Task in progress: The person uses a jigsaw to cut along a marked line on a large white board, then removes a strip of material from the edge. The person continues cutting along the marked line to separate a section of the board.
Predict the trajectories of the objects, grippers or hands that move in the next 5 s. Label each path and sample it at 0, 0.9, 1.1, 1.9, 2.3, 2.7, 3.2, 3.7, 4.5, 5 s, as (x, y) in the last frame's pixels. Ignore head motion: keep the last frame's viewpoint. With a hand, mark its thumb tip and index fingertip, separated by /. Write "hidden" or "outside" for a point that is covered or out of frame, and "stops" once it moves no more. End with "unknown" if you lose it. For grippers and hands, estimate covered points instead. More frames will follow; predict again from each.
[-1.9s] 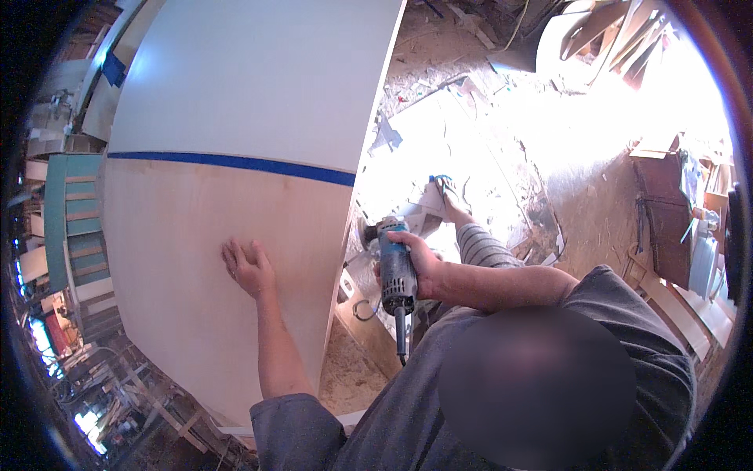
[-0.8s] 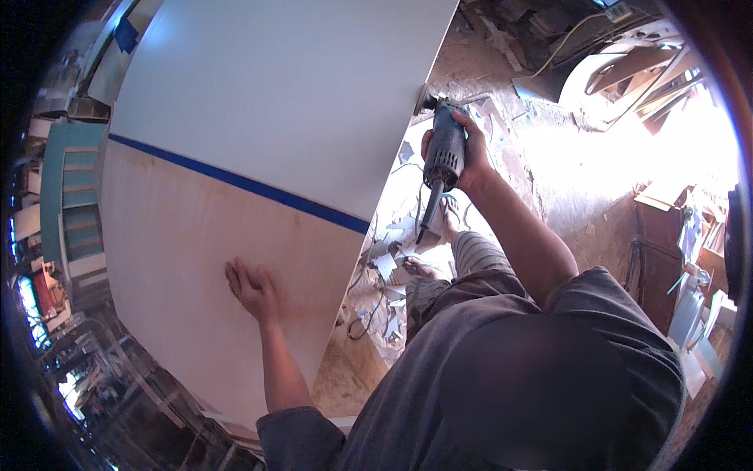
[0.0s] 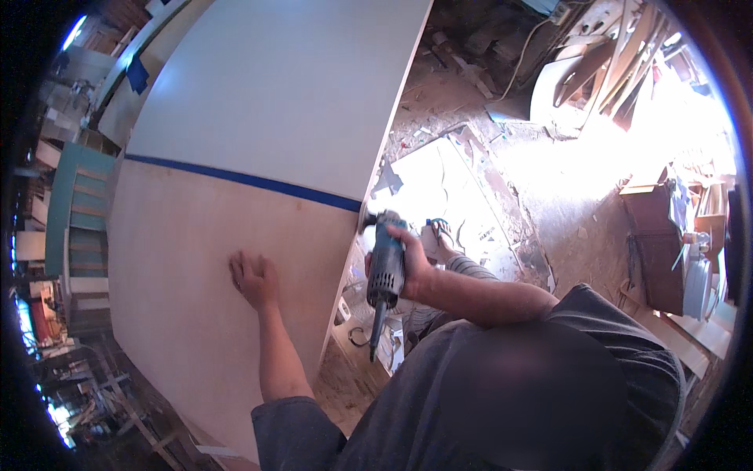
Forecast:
teal and gray angle grinder: (387, 257) (557, 162) (547, 139) (527, 89) (489, 143) (417, 296) (415, 371) (419, 440) (367, 468) (369, 466)
left hand: (262, 257)/(239, 251) (357, 198)/(325, 181) (368, 185)/(342, 169) (379, 193)/(359, 160) (486, 221)/(441, 213) (477, 299)/(451, 294) (456, 347)/(425, 354) (435, 417)/(427, 424) (378, 454)/(383, 466) (375, 450)/(380, 464)
right hand: (388, 229)/(372, 250) (578, 145)/(551, 149) (569, 129)/(539, 127) (538, 71)/(516, 76) (490, 129)/(467, 129) (435, 309)/(410, 302) (436, 378)/(420, 377) (414, 328)/(402, 326) (456, 279)/(447, 269) (451, 294)/(442, 282)

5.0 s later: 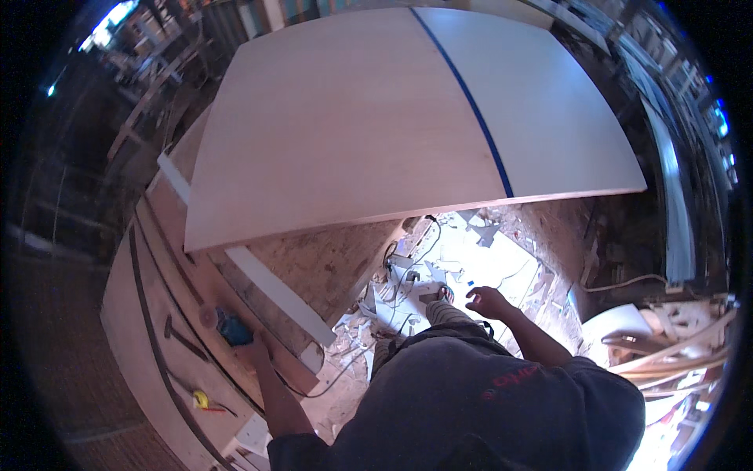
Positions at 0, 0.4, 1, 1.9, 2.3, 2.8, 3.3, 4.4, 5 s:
left hand: (259, 327)/(240, 340) (245, 330)/(232, 340) (393, 273)/(384, 277) (579, 215)/(580, 210) (593, 246)/(598, 244) (561, 259)/(557, 252) (610, 319)/(606, 315) (615, 385)/(613, 380) (627, 404)/(625, 402)
right hand: (467, 308)/(469, 298) (466, 304)/(468, 295) (499, 355)/(505, 354) (527, 372)/(524, 376) (511, 342)/(503, 349) (549, 399)/(543, 402) (546, 405)/(543, 407) outside (558, 453)/(557, 452)

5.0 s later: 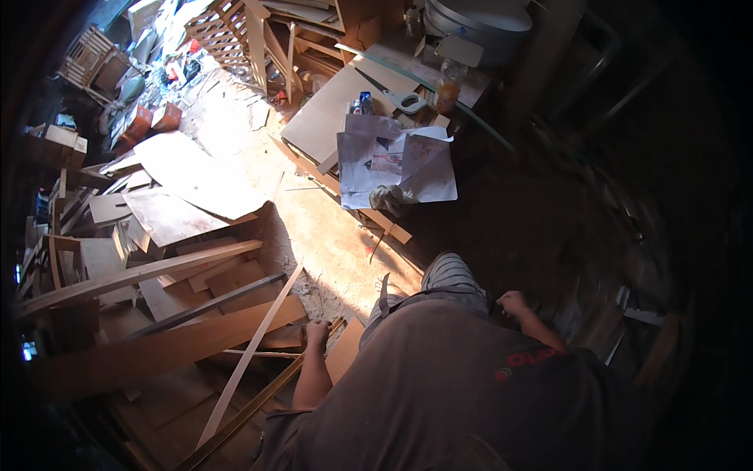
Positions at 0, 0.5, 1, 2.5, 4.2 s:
left hand: (327, 320)/(330, 321) (390, 332)/(394, 336) (508, 323)/(512, 321) (519, 308)/(521, 302) (666, 340)/(669, 332)
right hand: (496, 302)/(498, 304) (479, 200)/(482, 200) (401, 213)/(401, 208) (420, 454)/(421, 445) (536, 411)/(534, 411)

